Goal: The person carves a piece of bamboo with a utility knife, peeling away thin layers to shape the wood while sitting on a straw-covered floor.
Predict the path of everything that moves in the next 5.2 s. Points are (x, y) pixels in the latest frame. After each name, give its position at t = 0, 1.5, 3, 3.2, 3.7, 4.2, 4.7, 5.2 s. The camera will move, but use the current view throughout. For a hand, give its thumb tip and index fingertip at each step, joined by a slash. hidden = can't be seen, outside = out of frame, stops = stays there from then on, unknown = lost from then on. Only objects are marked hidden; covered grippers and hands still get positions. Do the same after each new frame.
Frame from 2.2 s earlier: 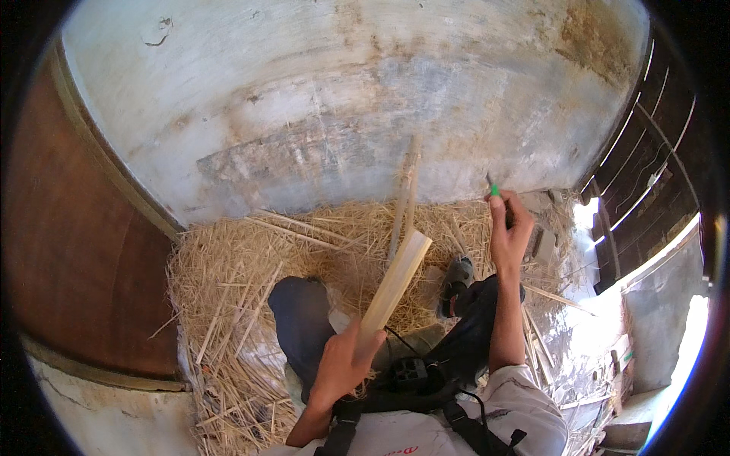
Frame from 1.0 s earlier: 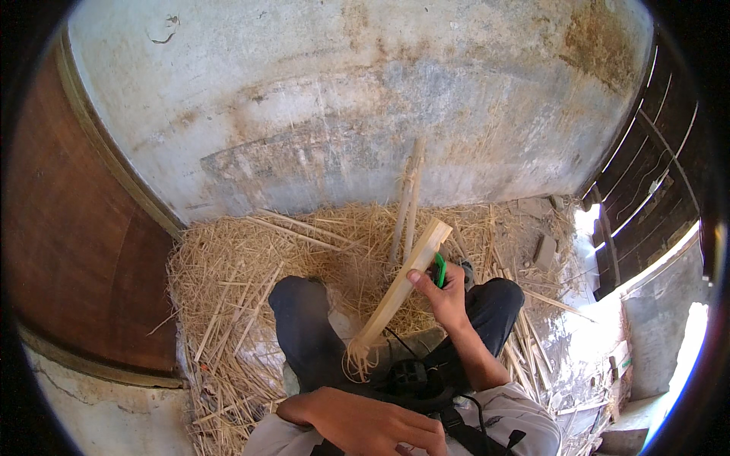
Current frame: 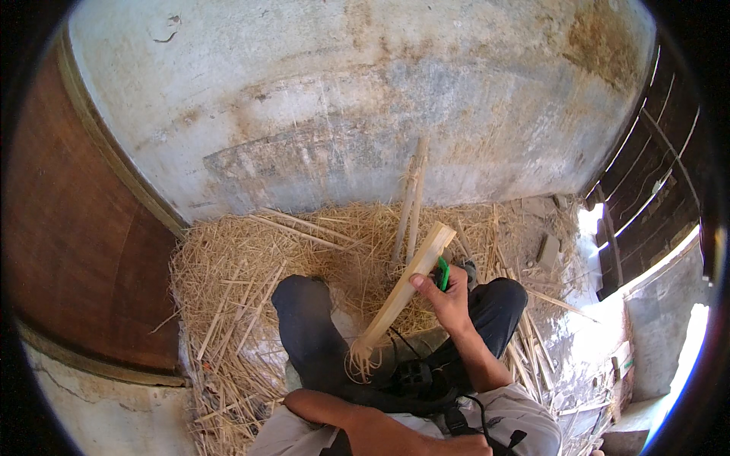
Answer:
flat bamboo strip: (403, 292) (399, 257) (390, 270) (391, 269) (397, 272) (393, 257) (395, 257) (390, 266)
green utility knife: (443, 272) (413, 296) (440, 247) (441, 266) (429, 275) (411, 296) (409, 299) (414, 286)
left hand: outside (403, 309)/(388, 295) (385, 323)/(380, 314) (390, 315)/(388, 298) (395, 305)/(394, 289) (393, 304)/(384, 287) (394, 302)/(383, 291) (390, 308)/(381, 302)
right hand: (412, 280)/(412, 277) (407, 307)/(416, 285) (440, 253)/(440, 245) (426, 270)/(424, 256) (418, 284)/(424, 266) (405, 307)/(412, 285) (402, 310)/(410, 288) (406, 298)/(416, 276)

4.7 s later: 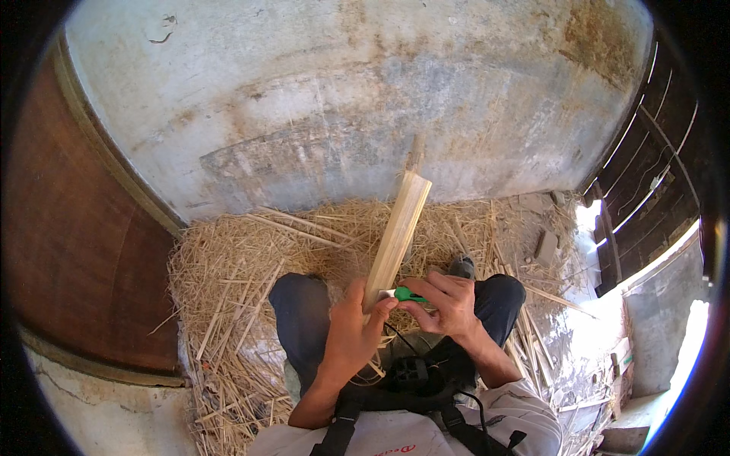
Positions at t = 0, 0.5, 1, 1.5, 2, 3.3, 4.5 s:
flat bamboo strip: (391, 253) (386, 262) (388, 280) (383, 283) (378, 282) (378, 264) (381, 282)
green utility knife: (406, 295) (410, 283) (439, 243) (441, 231) (431, 246) (401, 294) (451, 250)
left hand: (390, 298)/(379, 287) (386, 305)/(378, 299) (383, 317)/(373, 315) (383, 322)/(366, 322) (382, 317)/(372, 311) (389, 302)/(379, 287) (384, 319)/(378, 314)
right hand: (399, 306)/(406, 284) (402, 294)/(412, 273) (427, 249)/(436, 234) (430, 236)/(437, 221) (425, 254)/(424, 246) (396, 304)/(403, 285) (440, 258)/(444, 247)

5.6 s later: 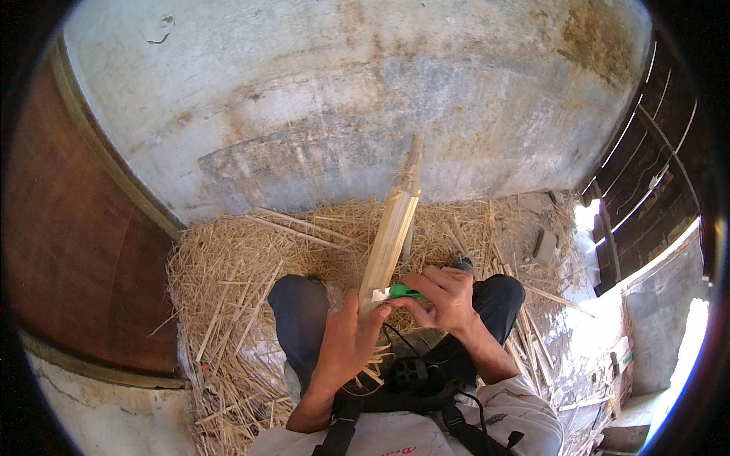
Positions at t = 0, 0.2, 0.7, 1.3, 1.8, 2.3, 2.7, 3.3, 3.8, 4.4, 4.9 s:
flat bamboo strip: (381, 267) (384, 276) (385, 282) (384, 275) (388, 269) (387, 268) (385, 280) (382, 297) (365, 268) (399, 268) (406, 266)
green utility knife: (400, 293) (420, 267) (467, 211) (437, 263) (404, 292) (406, 285) (430, 253) (474, 228) (465, 236) (468, 224) (468, 212)
left hand: (383, 308)/(375, 294) (382, 316)/(372, 302) (382, 320)/(379, 312) (389, 311)/(380, 311) (382, 303)/(374, 297) (383, 305)/(372, 302) (382, 318)/(372, 315) (376, 333)/(371, 329) (368, 311)/(366, 301) (380, 317)/(372, 297) (384, 323)/(386, 311)
right hand: (394, 302)/(404, 282) (409, 278)/(418, 259) (458, 215)/(465, 208) (428, 271)/(435, 254) (397, 304)/(407, 280) (398, 297)/(411, 276) (419, 259)/(430, 243) (468, 231)/(477, 223) (453, 245)/(461, 223) (439, 229)/(439, 237) (457, 218)/(453, 225)

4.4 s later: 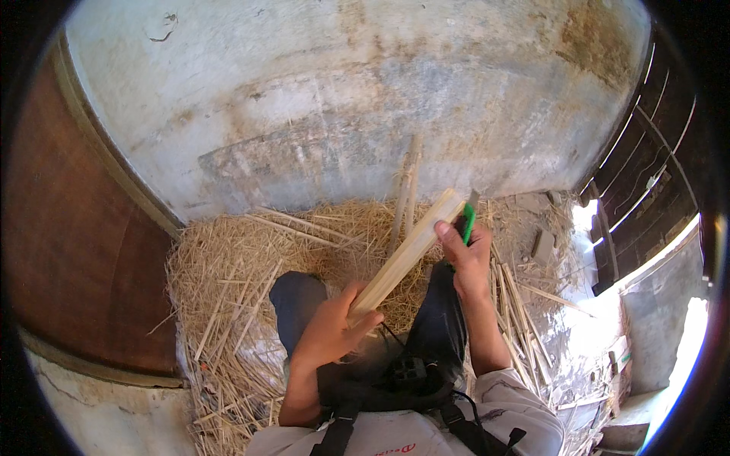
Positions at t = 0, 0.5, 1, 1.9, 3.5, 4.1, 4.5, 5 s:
flat bamboo strip: (399, 264) (406, 263) (399, 232) (397, 231) (397, 236) (396, 256) (388, 265) (363, 282)
green utility knife: (468, 220) (468, 208) (402, 292) (404, 282) (406, 284) (438, 238) (446, 215) (476, 192)
left hand: (380, 313)/(372, 294) (384, 319)/(386, 307) (384, 303)/(381, 290) (378, 302)/(373, 302) (379, 310)/(378, 312) (379, 325)/(372, 328) (369, 324)/(364, 330) (347, 335)/(346, 338)
right hand: (439, 225)/(439, 234) (456, 214)/(452, 221) (398, 304)/(406, 280) (399, 294)/(411, 273) (401, 298)/(408, 272) (432, 246)/(440, 231) (437, 218)/(444, 208) (473, 191)/(476, 187)

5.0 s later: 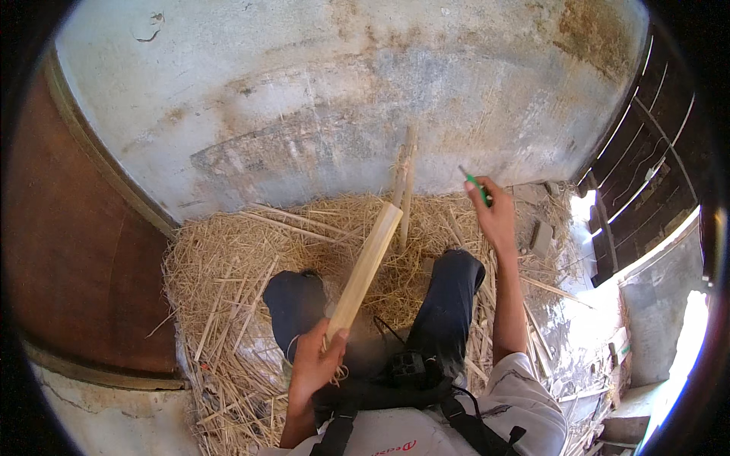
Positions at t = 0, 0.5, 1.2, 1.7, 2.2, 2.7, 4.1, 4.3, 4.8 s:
flat bamboo strip: (360, 279) (381, 285) (383, 270) (387, 259) (386, 260) (414, 294) (374, 268) stops
green utility knife: (476, 186) (452, 214) (411, 267) (403, 270) (401, 271) (463, 195) (456, 219) (405, 272) (396, 272)
left hand: (345, 333)/(344, 337) (360, 341)/(354, 327) (382, 307)/(389, 296) (382, 298)/(385, 296) (381, 300)/(383, 304) (399, 333)/(393, 333) (368, 304)/(356, 301) (369, 298)/(359, 292) (371, 295)/(359, 293)
right hand: (473, 185)/(476, 181) (432, 224)/(427, 215) (407, 277)/(415, 256) (396, 284)/(407, 264) (396, 282)/(405, 263) (456, 196)/(463, 190) (446, 223)/(450, 217) (400, 282)/(408, 263) (392, 282)/(402, 265)

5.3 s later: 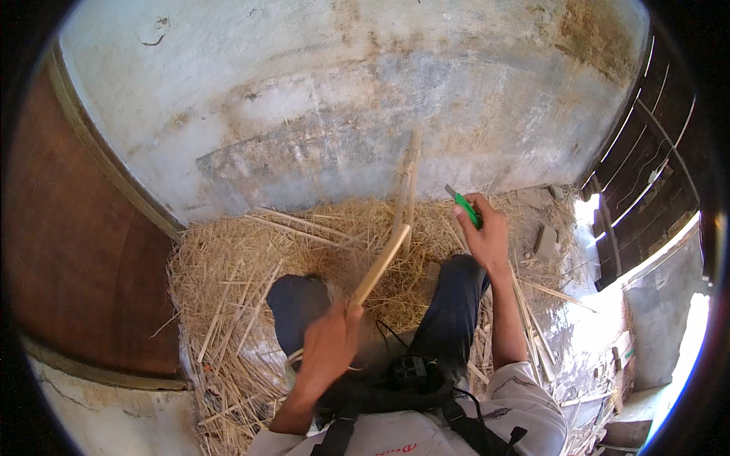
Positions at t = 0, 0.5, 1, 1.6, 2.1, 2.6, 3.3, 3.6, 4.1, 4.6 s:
flat bamboo strip: (367, 284) (345, 236) (377, 155) (383, 173) (409, 186) (407, 191) (400, 192) (400, 191) (399, 193) (405, 199)
green utility knife: (464, 206) (395, 223) (411, 191) (438, 174) (444, 176) (414, 213) (410, 213) (410, 213) (413, 206) (428, 185)
left hand: (356, 311)/(347, 313) (342, 243)/(334, 231) (365, 202)/(358, 189) (381, 210)/(390, 204) (416, 215)/(418, 227) (420, 224)/(414, 238) (399, 214)/(406, 231) (395, 210)/(404, 231) (396, 212)/(402, 232) (403, 223)/(406, 241)
right hand: (455, 210)/(462, 203) (393, 243)/(386, 222) (390, 202)/(389, 205) (419, 176)/(418, 164) (419, 180)/(423, 173) (415, 222)/(417, 209) (410, 222)/(412, 208) (409, 221)/(412, 207) (412, 213)/(414, 203) (424, 190)/(428, 181)

